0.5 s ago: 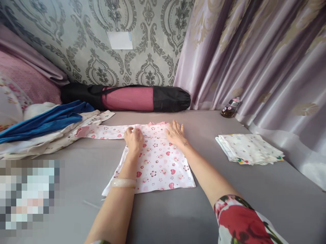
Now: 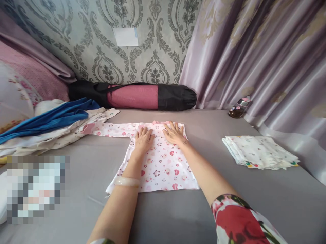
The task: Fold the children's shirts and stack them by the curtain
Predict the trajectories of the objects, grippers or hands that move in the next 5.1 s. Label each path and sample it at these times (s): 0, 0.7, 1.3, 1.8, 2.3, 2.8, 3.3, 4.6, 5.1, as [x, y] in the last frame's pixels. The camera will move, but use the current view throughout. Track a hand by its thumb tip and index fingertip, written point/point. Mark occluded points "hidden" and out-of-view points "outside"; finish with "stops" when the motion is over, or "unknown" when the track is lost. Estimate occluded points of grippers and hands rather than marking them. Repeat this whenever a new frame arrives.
left hand: [153, 135]/[153, 131] [145, 133]/[148, 127] [137, 130]/[138, 124] [133, 132]/[135, 125] [136, 130]/[137, 125] [148, 132]/[151, 128] [151, 134]/[152, 131] unknown
right hand: [164, 130]/[164, 124] [151, 130]/[151, 124] [143, 131]/[142, 125] [140, 129]/[140, 125] [139, 128]/[139, 125] [157, 130]/[158, 124] [162, 129]/[163, 122] [170, 129]/[175, 123] [116, 132]/[108, 132]

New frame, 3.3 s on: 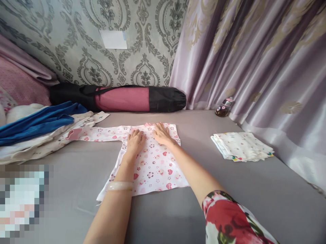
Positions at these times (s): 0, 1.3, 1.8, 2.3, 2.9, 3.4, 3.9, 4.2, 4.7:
right hand: [154, 130]/[155, 124] [163, 130]/[167, 124] [106, 136]/[98, 136] [84, 138]/[77, 139] [104, 96]/[106, 100] [140, 109]/[140, 102] [162, 118]/[164, 111] [169, 125]/[170, 120] [174, 129]/[170, 125]

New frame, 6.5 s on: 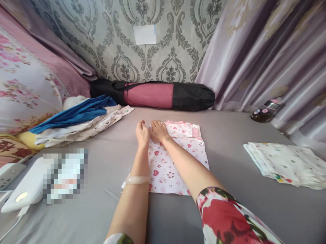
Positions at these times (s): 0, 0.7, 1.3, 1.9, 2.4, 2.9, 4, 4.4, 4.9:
left hand: [142, 124]/[145, 121] [159, 132]/[161, 126] [162, 132]/[161, 127] [164, 133]/[163, 128] [163, 132]/[162, 128] [164, 134]/[161, 128] [180, 183]/[177, 163] [163, 165]/[159, 152] [148, 157]/[144, 150]
right hand: [150, 127]/[151, 122] [163, 131]/[163, 124] [175, 130]/[176, 123] [177, 131]/[178, 124] [187, 131]/[190, 125] [187, 136]/[188, 128] [182, 178]/[178, 161] [192, 168]/[193, 154] [199, 164]/[199, 154]

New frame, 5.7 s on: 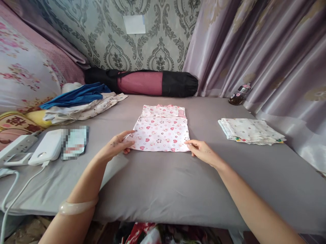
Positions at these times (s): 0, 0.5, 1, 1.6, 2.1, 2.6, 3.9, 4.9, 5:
pink heart-print children's shirt: [161, 129] [162, 127] [162, 139] [162, 127] [163, 123] stops
left hand: [137, 142]/[136, 133] [131, 137]/[135, 133] [126, 152]/[129, 153] [136, 118]/[136, 121] [140, 110]/[140, 111] [141, 112]/[139, 113] [161, 120]/[160, 115] [149, 117]/[144, 114] [149, 117]/[144, 114]
right hand: [189, 145]/[183, 144] [193, 138]/[186, 136] [204, 157]/[193, 158] [189, 123]/[188, 126] [186, 114]/[186, 114] [186, 115]/[187, 116] [164, 120]/[163, 114] [177, 117]/[181, 114] [177, 118]/[182, 114]

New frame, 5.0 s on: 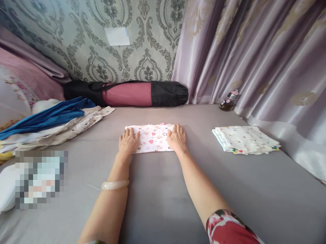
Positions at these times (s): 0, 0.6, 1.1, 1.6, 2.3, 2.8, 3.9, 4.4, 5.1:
left hand: [138, 133]/[133, 129] [142, 134]/[139, 129] [145, 132]/[140, 127] [153, 136]/[150, 129] [154, 137]/[154, 131] [133, 133]/[134, 130] [116, 131]/[113, 130] [116, 132]/[113, 130] [109, 133]/[107, 132]
right hand: [169, 130]/[175, 126] [165, 132]/[168, 126] [164, 131]/[166, 125] [160, 134]/[162, 127] [156, 136]/[156, 129] [148, 134]/[150, 127] [137, 134]/[141, 128] [130, 134]/[132, 127] [127, 133]/[127, 127]

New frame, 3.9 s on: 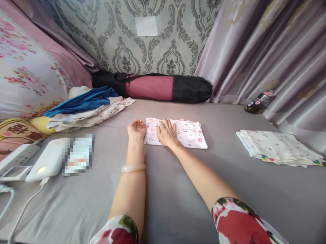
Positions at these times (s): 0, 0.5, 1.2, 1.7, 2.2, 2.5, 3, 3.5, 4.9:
left hand: [138, 122]/[136, 120] [138, 123]/[136, 120] [132, 123]/[130, 121] [131, 123]/[129, 121] [131, 123]/[129, 121] [135, 118]/[136, 116] [159, 126]/[162, 123] [164, 127]/[166, 124] [180, 135]/[180, 128]
right hand: [158, 127]/[161, 122] [151, 127]/[152, 120] [148, 125]/[148, 119] [147, 125]/[146, 121] [145, 134]/[146, 127] [149, 132]/[148, 125] [163, 130]/[163, 123] [167, 129]/[167, 123] [185, 130]/[186, 123]

